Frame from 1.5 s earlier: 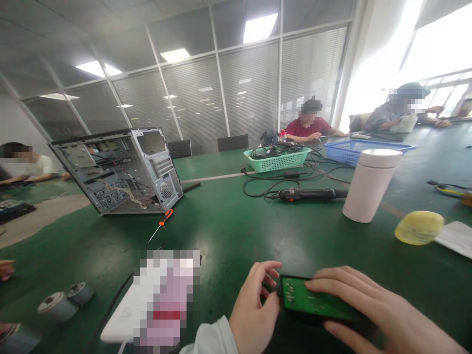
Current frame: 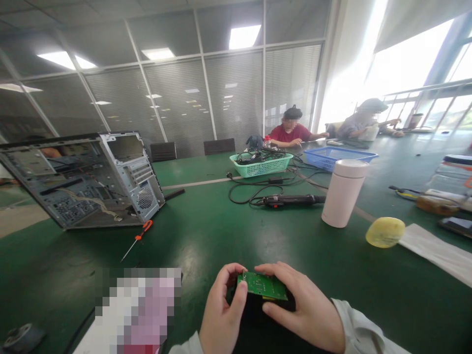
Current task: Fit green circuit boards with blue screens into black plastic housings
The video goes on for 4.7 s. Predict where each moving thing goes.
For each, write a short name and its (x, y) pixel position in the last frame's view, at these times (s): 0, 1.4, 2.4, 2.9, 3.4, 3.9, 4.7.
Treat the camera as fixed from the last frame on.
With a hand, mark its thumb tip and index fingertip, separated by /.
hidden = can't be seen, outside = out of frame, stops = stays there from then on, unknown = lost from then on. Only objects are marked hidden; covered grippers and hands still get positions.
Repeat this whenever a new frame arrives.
green circuit board with blue screen: (263, 286) (275, 261) (273, 269) (274, 256) (277, 259) (280, 262) (257, 282)
black plastic housing: (258, 305) (249, 277) (246, 272) (250, 284) hidden hidden (274, 291)
left hand: (242, 281)/(245, 273) (244, 292)/(238, 267) (238, 272)/(235, 266) (234, 273)/(239, 272) unknown
right hand: (270, 307)/(254, 272) (285, 261)/(277, 249) (274, 258)/(261, 265) (285, 252)/(267, 261) unknown

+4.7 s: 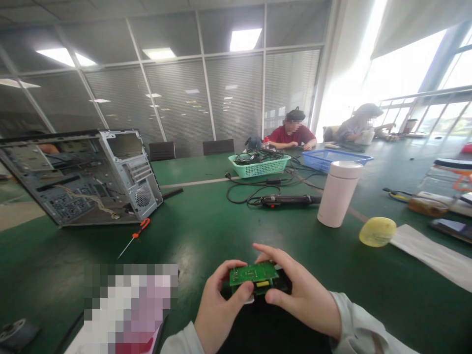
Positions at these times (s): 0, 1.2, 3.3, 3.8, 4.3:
green circuit board with blue screen: (253, 276) (223, 252) hidden hidden (236, 275)
black plastic housing: (270, 287) (287, 262) (420, 295) stops
left hand: (249, 279)/(245, 267) (215, 259)/(227, 258) unknown
right hand: (261, 292)/(253, 247) (284, 247)/(276, 252) unknown

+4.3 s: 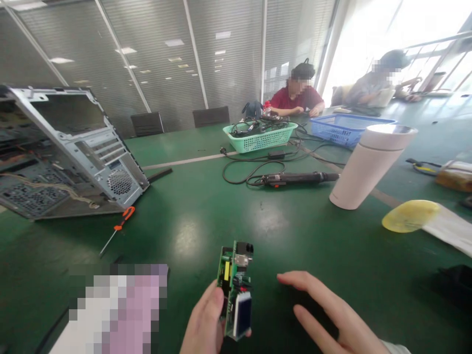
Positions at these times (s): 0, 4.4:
green circuit board with blue screen: (236, 289) (280, 321)
black plastic housing: (454, 287) (286, 328)
left hand: (235, 282)/(241, 294) (244, 289)/(253, 279)
right hand: (295, 304)/(279, 280) (290, 288)/(292, 333)

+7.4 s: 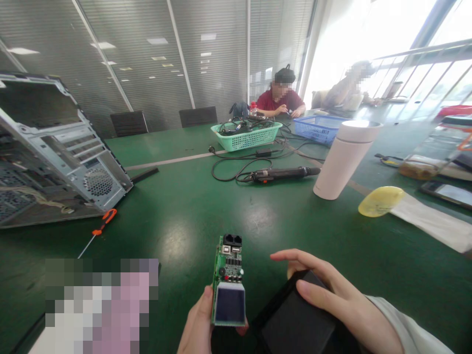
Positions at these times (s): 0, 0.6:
black plastic housing: (296, 320) (299, 263)
right hand: (293, 278)/(276, 259) (309, 251)/(284, 281)

